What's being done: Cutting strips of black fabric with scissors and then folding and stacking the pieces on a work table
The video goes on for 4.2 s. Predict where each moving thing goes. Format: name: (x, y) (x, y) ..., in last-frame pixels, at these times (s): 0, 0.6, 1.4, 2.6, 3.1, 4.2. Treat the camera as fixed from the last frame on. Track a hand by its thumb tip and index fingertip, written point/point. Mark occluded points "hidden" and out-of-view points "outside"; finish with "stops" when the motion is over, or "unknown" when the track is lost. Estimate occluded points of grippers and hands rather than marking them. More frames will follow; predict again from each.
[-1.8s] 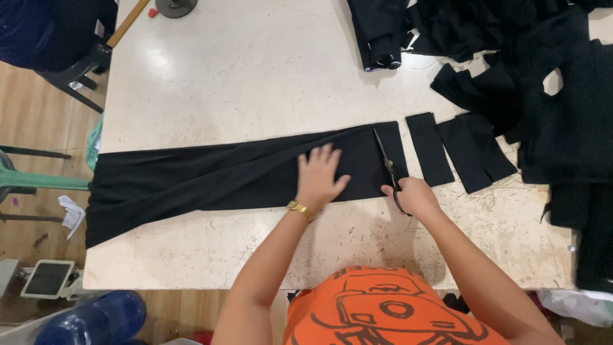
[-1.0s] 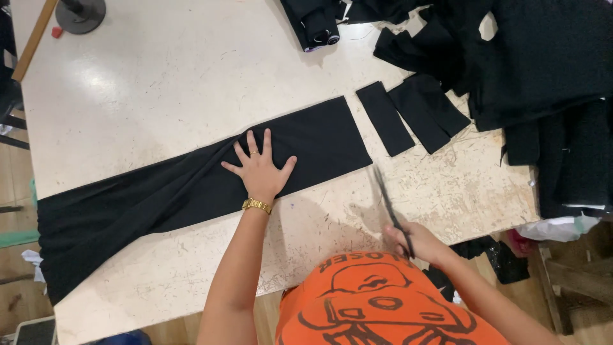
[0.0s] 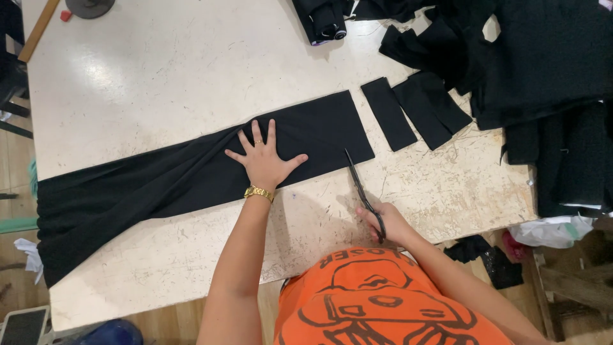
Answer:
black-handled tailor scissors: (363, 196) (357, 175) (351, 160) (343, 136) (342, 133) (480, 187)
left hand: (306, 160)/(272, 122) (304, 160)/(272, 122) (305, 160)/(272, 122) (306, 160)/(272, 122) (305, 160)/(272, 122) (306, 170)/(280, 141)
right hand: (355, 210)/(369, 226) (348, 188)/(362, 209) (344, 176)/(356, 191) (331, 143)/(347, 165) (334, 144)/(346, 160) (469, 203)/(481, 213)

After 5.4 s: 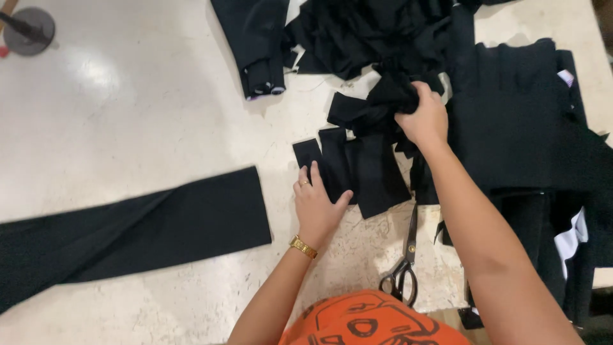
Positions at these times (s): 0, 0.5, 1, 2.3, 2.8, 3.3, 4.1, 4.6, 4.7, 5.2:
pile of black fabric strips: (375, 174) (355, 166) (316, 187) (315, 197) stops
loose bunch of black fabric strips: (383, 103) (367, 142) hidden hidden hidden hidden hidden hidden hidden hidden
stack of curved black fabric pieces: (517, 142) (517, 142) (517, 142) (442, 87) (292, 109) (182, 126) (185, 122) stops
left hand: (350, 196)/(312, 163) (365, 185)/(326, 153) (327, 217)/(280, 182) (357, 110)/(365, 84) unknown
right hand: (398, 114)/(411, 87) (368, 193)/(380, 149) (413, 200)/(411, 161) (532, 47)/(529, 23) unknown

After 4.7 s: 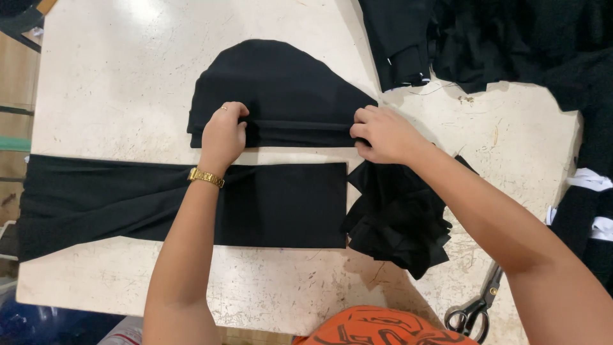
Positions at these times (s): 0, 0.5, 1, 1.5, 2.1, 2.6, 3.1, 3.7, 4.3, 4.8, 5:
stack of curved black fabric pieces: (275, 96) (274, 97) (275, 96) (274, 97) (272, 97) (271, 99) (272, 98) (272, 98) (270, 96) (302, 72) (285, 101)
left hand: (241, 125)/(246, 117) (251, 136)/(249, 125) (247, 130)/(248, 126) (241, 127)/(246, 121) (236, 125)/(244, 127) (238, 126)/(245, 127) (254, 132)/(248, 124) (256, 126)/(248, 124) (278, 158)/(258, 129) (228, 109)/(224, 93) (206, 88)/(199, 86)
right hand: (359, 145)/(361, 138) (361, 111)/(356, 108) (358, 140)/(362, 133) (361, 135)/(363, 133) (367, 124)/(365, 129) (366, 134)/(366, 138) (368, 130)/(364, 131) (364, 133)/(363, 131) (363, 137)/(363, 131) (415, 23)/(411, 15) (417, 18)/(415, 8)

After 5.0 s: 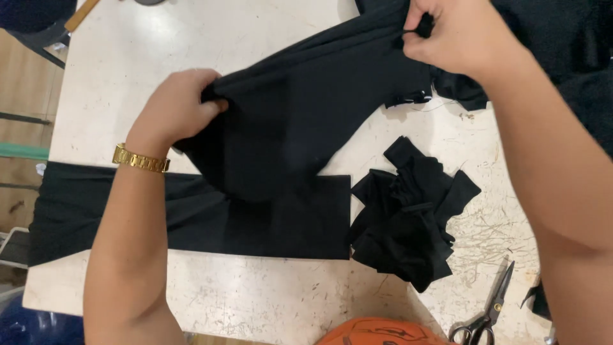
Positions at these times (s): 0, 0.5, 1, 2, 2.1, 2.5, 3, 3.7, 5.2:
stack of curved black fabric pieces: (292, 115) (298, 105) (289, 85) stops
black fabric roll with white tie: hidden outside outside (328, 118) (330, 118) (319, 121) (317, 127) (335, 140) (349, 152)
pair of black fabric rolls with white ties: (592, 222) (592, 222) (592, 222) (592, 222) (592, 222) (592, 222) (592, 222) (594, 224) (529, 181)
left hand: (219, 102)/(213, 99) (246, 155)/(256, 132) (237, 158)/(230, 133) (249, 117)/(231, 90) (242, 123)/(246, 87) (229, 117)/(238, 94) (342, 131)/(334, 106) (369, 133)/(355, 108) (393, 186)/(436, 133)
right hand: (416, 42)/(414, 32) (397, 156)/(397, 152) outside (368, 134)/(357, 106) (370, 138)/(361, 108) (442, 157)/(451, 127) (385, 93)/(386, 60) (568, 243)/(611, 235) unknown

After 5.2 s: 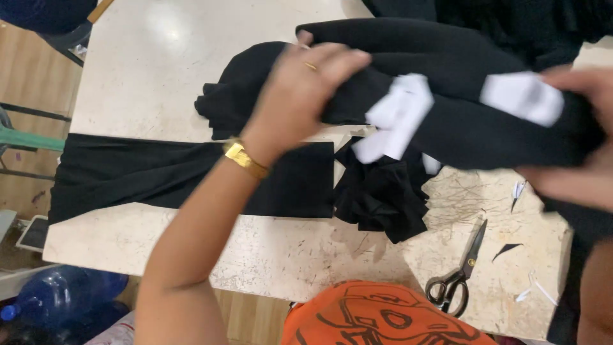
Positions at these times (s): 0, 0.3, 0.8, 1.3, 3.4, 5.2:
black fabric roll with white tie: (225, 103) (225, 103) (225, 103) (335, 79) hidden hidden
pair of black fabric rolls with white ties: (445, 101) (265, 78) (289, 91) (297, 90) (208, 108) hidden
bunch of black fabric rolls with white ties: (609, 217) (609, 217) (609, 217) (609, 217) (443, 96) (305, 117)
left hand: (339, 115)/(359, 54) (218, 77)/(231, 68) (234, 120)/(249, 97) (268, 133)/(267, 98) (323, 127)/(291, 50) (225, 129)/(211, 78)

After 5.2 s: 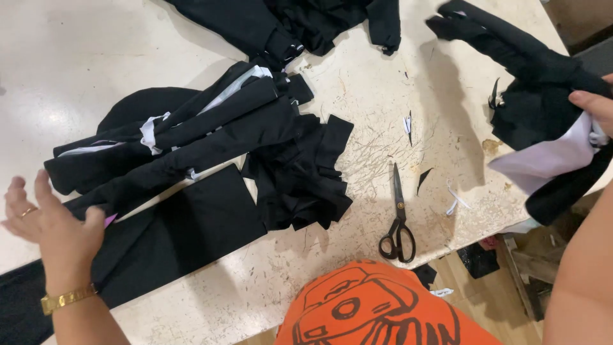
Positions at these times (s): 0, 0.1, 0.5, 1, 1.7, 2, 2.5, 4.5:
black fabric bundle with white lining: hidden (541, 77) (305, 154) (113, 130) (168, 140) (170, 130) (179, 128) (178, 129)
left hand: (94, 213)/(44, 172) (119, 197)/(60, 160) (253, 183)/(246, 127) (27, 150)/(19, 131) (161, 205)/(116, 157) (158, 174)/(123, 128) (169, 184)/(120, 135) (166, 226)/(113, 217)

